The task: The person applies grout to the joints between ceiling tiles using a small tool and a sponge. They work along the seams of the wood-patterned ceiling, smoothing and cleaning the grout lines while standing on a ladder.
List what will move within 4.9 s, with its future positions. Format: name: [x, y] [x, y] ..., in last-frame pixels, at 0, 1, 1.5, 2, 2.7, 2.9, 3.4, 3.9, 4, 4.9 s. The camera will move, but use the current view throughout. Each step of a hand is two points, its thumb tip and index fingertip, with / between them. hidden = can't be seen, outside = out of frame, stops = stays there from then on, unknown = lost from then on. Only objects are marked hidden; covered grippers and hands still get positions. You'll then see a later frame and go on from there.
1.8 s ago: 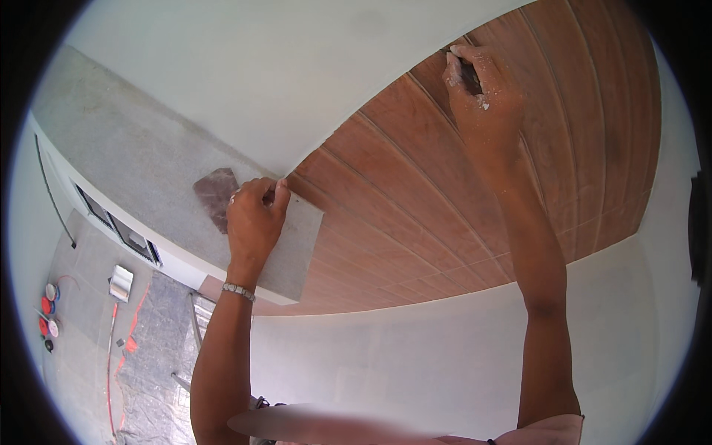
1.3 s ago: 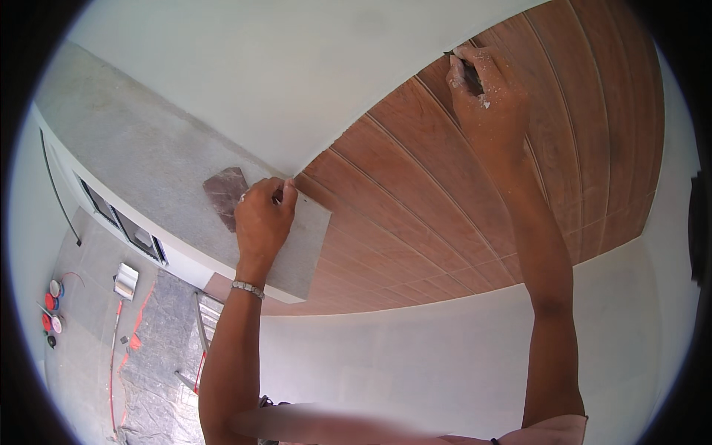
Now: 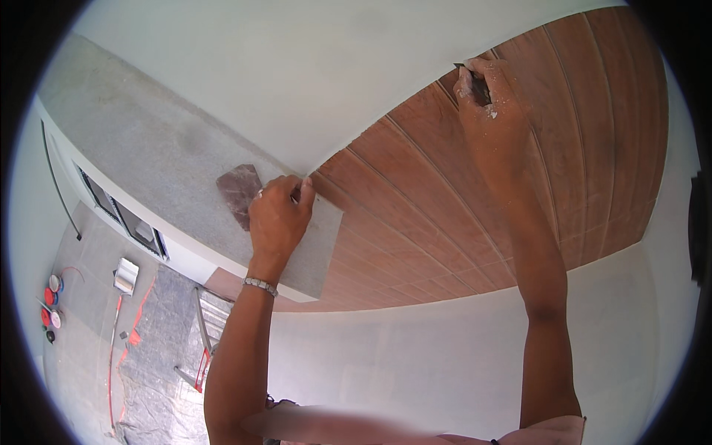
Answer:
small metal scraper blade: [477, 86] [490, 86] [493, 84] [490, 86] [494, 83] [490, 87] [508, 80] [512, 72] [532, 62] [617, 21]
right hand: [459, 81]/[463, 70] [479, 74]/[484, 63] [478, 73]/[482, 60] [476, 76]/[481, 69] [479, 74]/[484, 68] [477, 75]/[482, 67] [489, 68]/[496, 63] [498, 57]/[504, 51] [515, 49]/[520, 43] unknown

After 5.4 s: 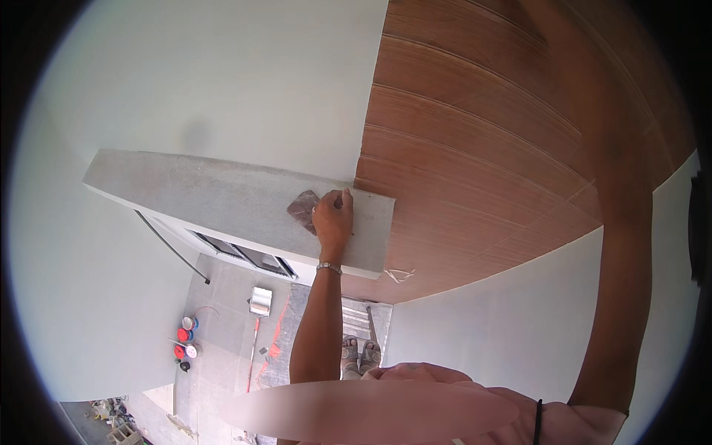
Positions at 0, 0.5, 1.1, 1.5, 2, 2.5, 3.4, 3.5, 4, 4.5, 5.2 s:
small metal scraper blade: hidden hidden outside [416, 120] [399, 139] [392, 146] [394, 143] [390, 147] [381, 161] [387, 154] [386, 156]
left hand: [346, 192]/[344, 202] [349, 188]/[346, 195] [245, 192]/[246, 200] [249, 194]/[249, 199] [248, 193]/[249, 199] [274, 192]/[268, 193] [283, 197]/[272, 192] stops

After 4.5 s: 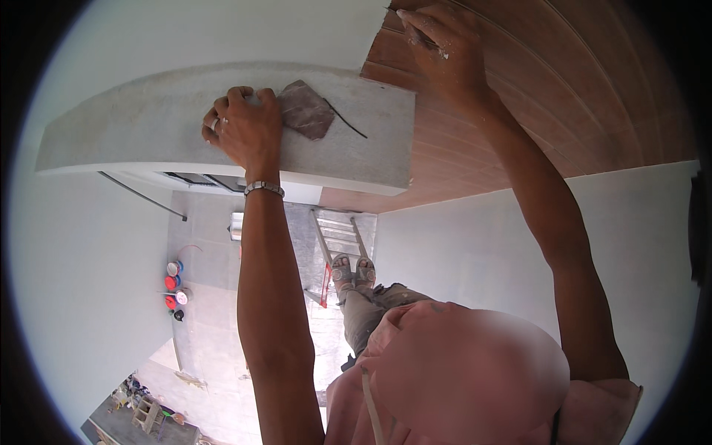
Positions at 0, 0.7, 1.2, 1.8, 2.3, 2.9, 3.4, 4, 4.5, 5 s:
small metal scraper blade: [418, 31] [416, 34] [410, 46] [409, 60] [402, 67] [392, 81] [433, 79] [420, 77] [379, 74] [386, 53]
left hand: [262, 95]/[246, 94] [263, 94]/[248, 93] [261, 93]/[249, 91] [259, 89]/[247, 90] [254, 88]/[245, 92] [258, 86]/[250, 91] [251, 90]/[243, 93] [390, 89]/[398, 85] [370, 71]/[367, 72] [375, 49]/[373, 50]
right hand: [404, 35]/[395, 21] [403, 36]/[394, 21] [399, 43]/[392, 31] [398, 55]/[390, 46] [391, 69]/[383, 61] [384, 80]/[375, 71] [438, 79]/[444, 68] [438, 82]/[447, 80] unknown

